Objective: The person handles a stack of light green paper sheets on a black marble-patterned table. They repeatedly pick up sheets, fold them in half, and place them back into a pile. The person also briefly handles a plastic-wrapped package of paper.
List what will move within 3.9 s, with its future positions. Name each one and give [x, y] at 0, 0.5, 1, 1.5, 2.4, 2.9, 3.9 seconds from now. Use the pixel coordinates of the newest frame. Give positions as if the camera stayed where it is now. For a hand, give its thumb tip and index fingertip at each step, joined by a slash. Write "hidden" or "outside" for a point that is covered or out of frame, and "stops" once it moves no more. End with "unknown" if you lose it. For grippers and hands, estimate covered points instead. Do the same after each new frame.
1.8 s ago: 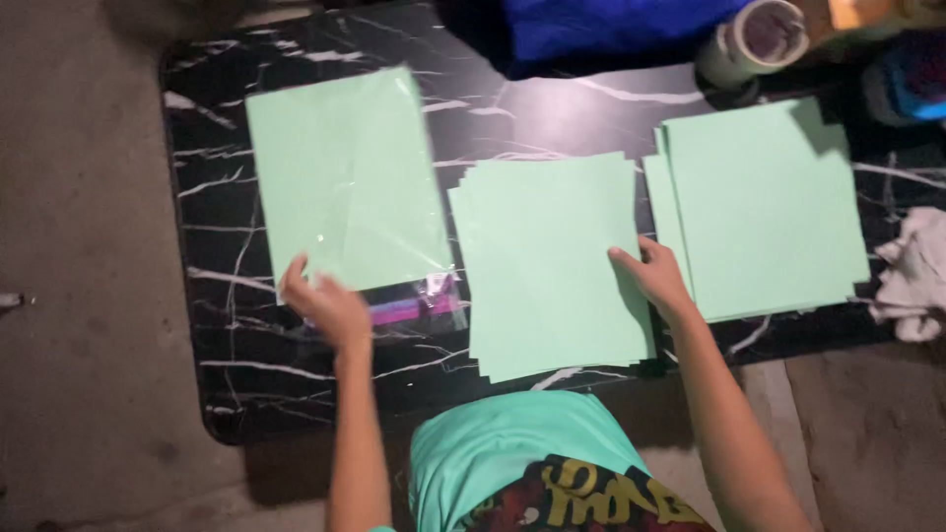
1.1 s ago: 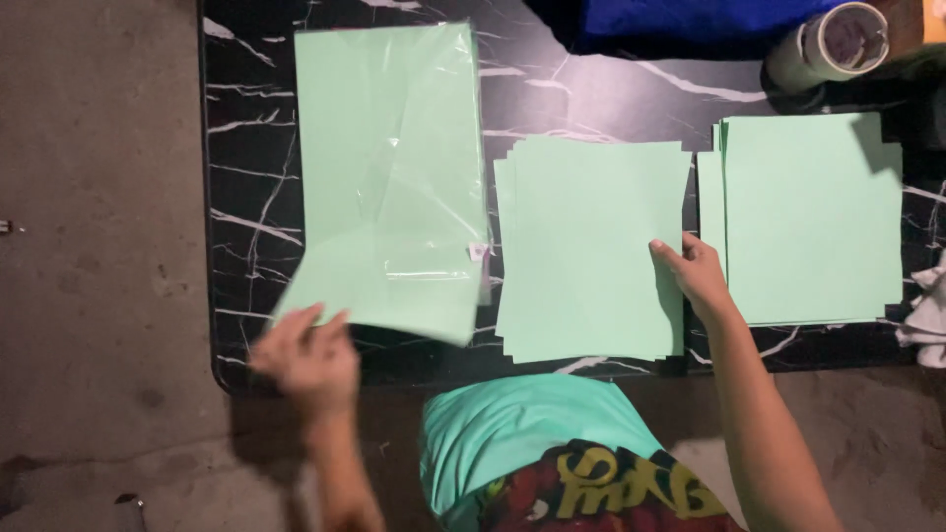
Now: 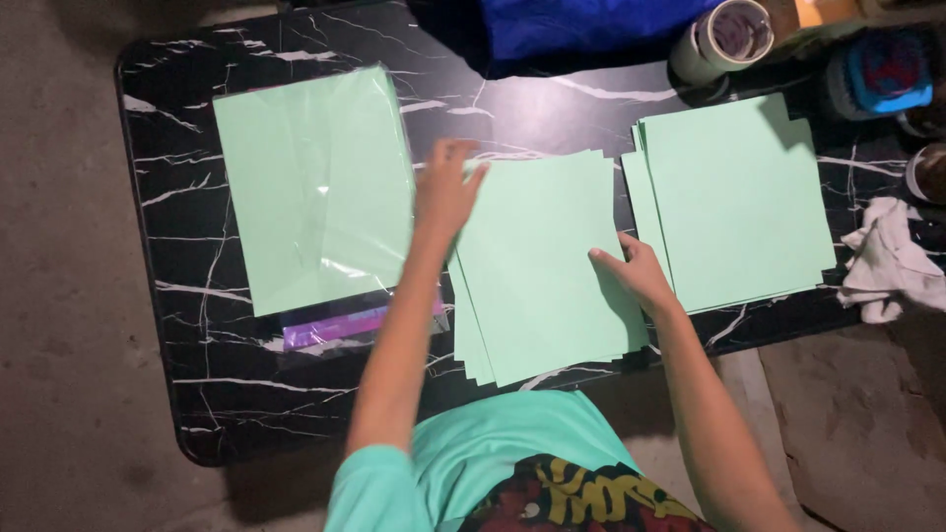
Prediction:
light green paper sheet: [315, 189] [315, 189] [331, 278] [508, 320] [551, 263] stops
light green paper sheet: hidden hidden hidden [321, 188] [321, 188] [321, 188] outside
left hand: [485, 169]/[473, 147] [352, 301]/[333, 284] [341, 359]/[340, 358] [494, 212]/[489, 200] [522, 187]/[520, 153] [345, 307]/[324, 278] [553, 441]/[573, 438]
right hand: [592, 252]/[600, 242] [599, 244]/[604, 240] [601, 242]/[606, 237] [606, 248]/[603, 226] [595, 241]/[603, 222] [606, 236]/[606, 232] [611, 224]/[610, 216]

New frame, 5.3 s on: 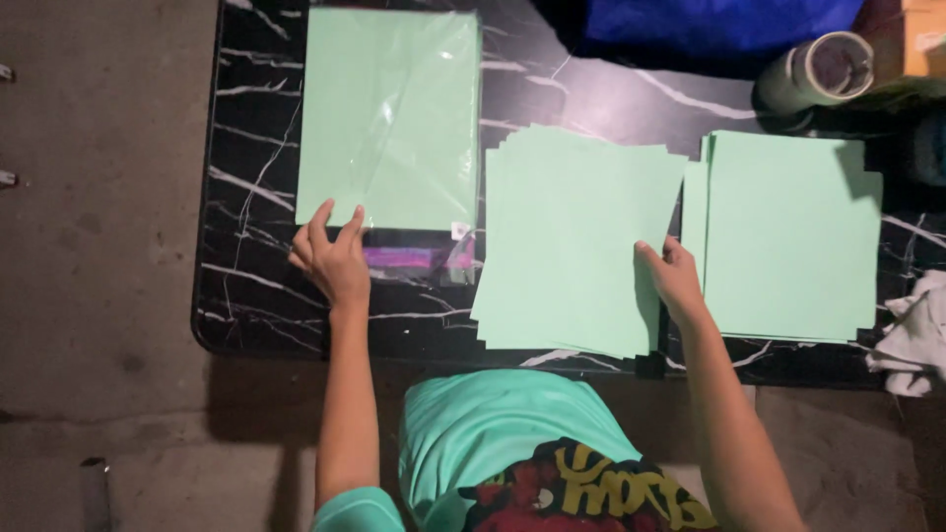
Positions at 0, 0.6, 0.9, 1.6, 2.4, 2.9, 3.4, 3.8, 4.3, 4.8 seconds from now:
light green paper sheet: [390, 121] [391, 260] [673, 462] [587, 249] [590, 249] [590, 249] [590, 249] hidden hidden hidden
light green paper sheet: hidden hidden [405, 123] [405, 123] [400, 143] [424, 286] [599, 274] [589, 268] [579, 240] [579, 240]
light green paper sheet: hidden hidden hidden hidden hidden hidden [388, 133] [388, 133] [388, 133] [390, 172]
left hand: [362, 228]/[363, 212] [448, 334]/[462, 319] [583, 396]/[578, 392] [580, 140]/[568, 125] [371, 251]/[383, 236] [375, 415]/[395, 385] [592, 225]/[584, 211] [561, 187]/[557, 178] [358, 243]/[352, 222] [356, 283]/[366, 266]
right hand: [639, 245]/[640, 244] [641, 241]/[642, 238] [643, 243]/[644, 238] [633, 251]/[640, 250] [642, 256]/[648, 251] [639, 252]/[647, 247] [640, 265]/[642, 256] [648, 249]/[640, 247] [636, 258]/[636, 254] [642, 253]/[642, 248]

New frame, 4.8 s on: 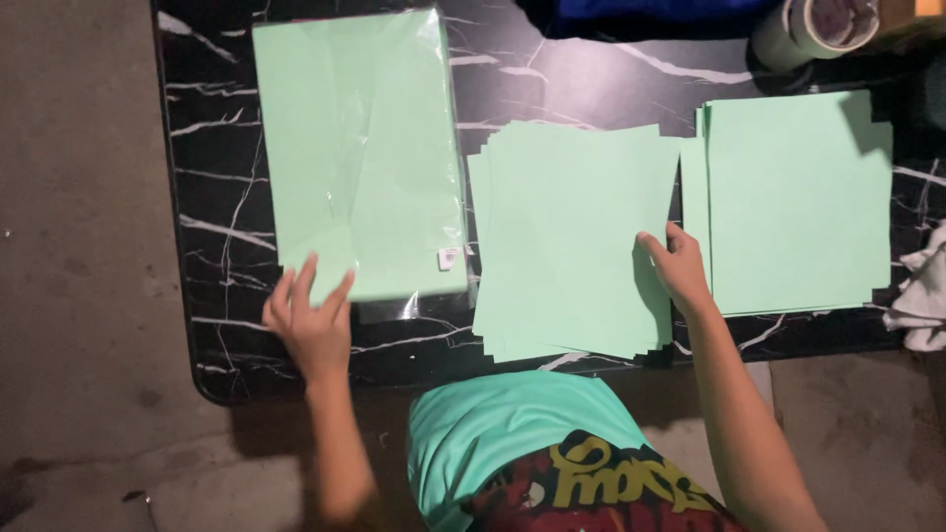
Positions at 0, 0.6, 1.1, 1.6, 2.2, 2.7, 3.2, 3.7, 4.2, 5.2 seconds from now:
light green paper sheet: [365, 185] [611, 407] [574, 251] [614, 249] [614, 249] [614, 249] [614, 249] hidden hidden hidden
light green paper sheet: hidden [364, 136] [364, 136] [364, 136] [370, 139] [389, 304] [658, 378] [576, 267] [580, 239] [580, 239]
light green paper sheet: hidden hidden hidden hidden hidden hidden [360, 134] [360, 134] [360, 134] [379, 278]
left hand: [346, 298]/[354, 280] [550, 471]/[583, 442] [548, 150]/[541, 143] [417, 167]/[428, 120] [338, 264]/[342, 250] [368, 432]/[366, 416] [582, 457]/[600, 445] [538, 182]/[535, 167] [373, 258]/[353, 216] [384, 409]/[392, 391]

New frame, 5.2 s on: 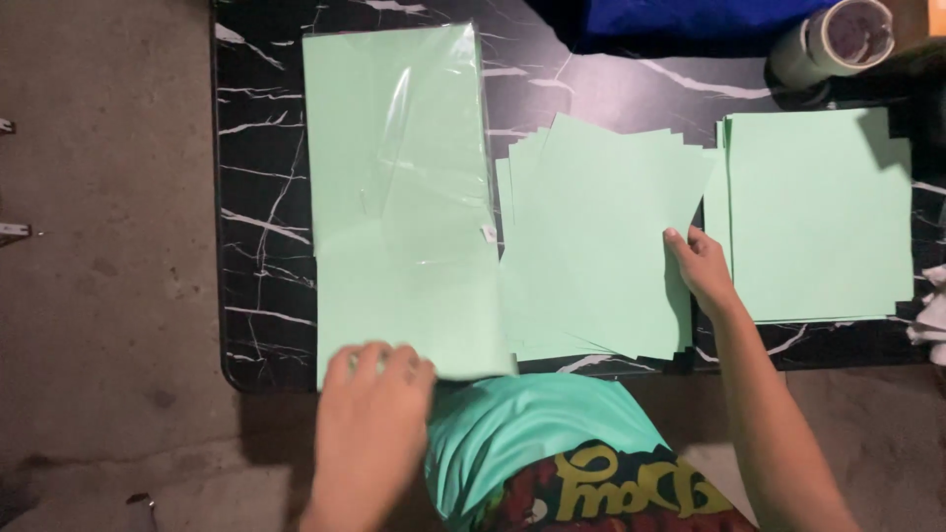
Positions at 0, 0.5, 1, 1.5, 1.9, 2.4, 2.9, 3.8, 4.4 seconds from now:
light green paper sheet: [411, 266] [676, 290] [577, 273] [594, 240] [594, 240] [594, 240] [594, 240] [594, 240] hidden
light green paper sheet: hidden [394, 144] [394, 144] [394, 144] [394, 144] [394, 144] [396, 161] [424, 447] [589, 253]
left hand: [412, 392]/[420, 375] [580, 209]/[596, 206] [574, 182]/[578, 157] [397, 286]/[378, 245] [365, 262]/[373, 252] [388, 258]/[388, 238] [380, 273]/[380, 267] outside/[372, 502] [598, 177]/[597, 170]
right hand: [667, 230]/[662, 238] [669, 232]/[658, 239] [648, 255]/[659, 240] [661, 241]/[658, 237] [662, 240]/[662, 234] [659, 240]/[661, 238] [657, 240]/[660, 233] [659, 235]/[664, 228] [671, 230]/[663, 224]

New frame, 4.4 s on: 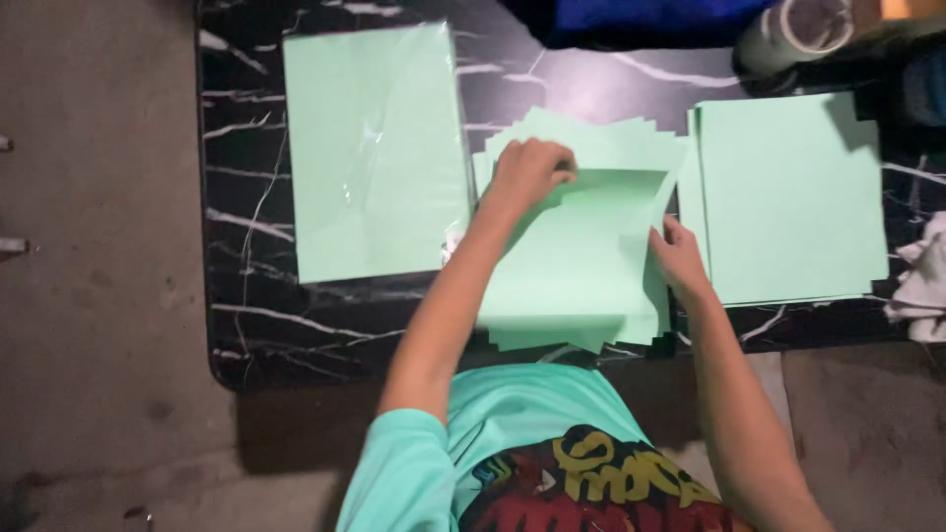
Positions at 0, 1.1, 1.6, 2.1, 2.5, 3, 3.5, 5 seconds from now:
light green paper sheet: [377, 163] [369, 157] [367, 187] [366, 168] [366, 190] [502, 379] [549, 267] [553, 220]
left hand: [572, 176]/[570, 170] [362, 279]/[363, 251] [338, 273]/[347, 277] [352, 271]/[367, 256] [349, 298]/[358, 281] [451, 437]/[492, 413] [559, 197]/[543, 167] [358, 258]/[350, 232]
right hand: [648, 227]/[641, 221] [621, 237]/[640, 230] [623, 227]/[634, 229] [622, 231]/[630, 230] [623, 232]/[631, 234] [634, 229]/[641, 227] [638, 222]/[630, 238] [624, 234]/[634, 230]

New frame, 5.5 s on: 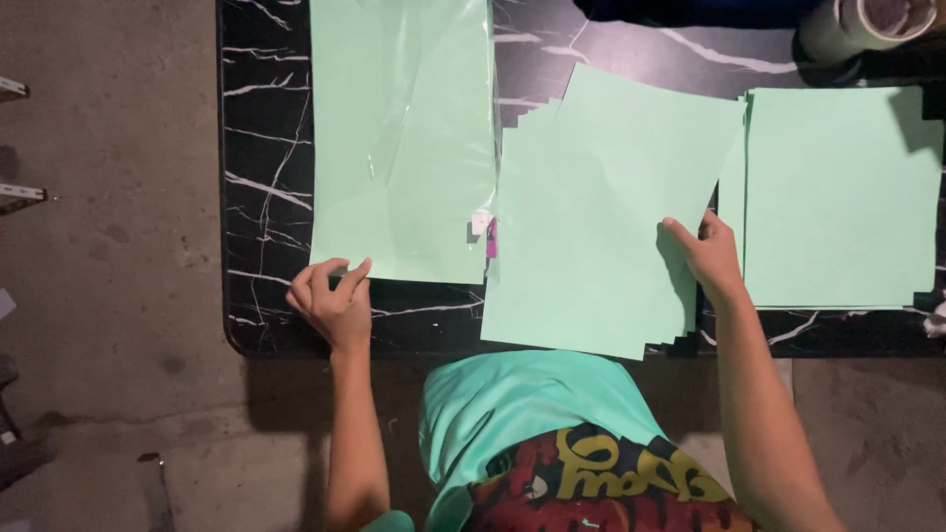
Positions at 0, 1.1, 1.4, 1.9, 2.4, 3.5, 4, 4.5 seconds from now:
light green paper sheet: [402, 155] [405, 124] [406, 153] [662, 408] [594, 265] [610, 218] stops
left hand: [367, 270]/[369, 262] [379, 236]/[391, 216] [368, 260]/[381, 246] [476, 475]/[445, 472] [581, 175]/[579, 157] [398, 229]/[394, 213] [374, 229]/[382, 214] [382, 240]/[380, 227]

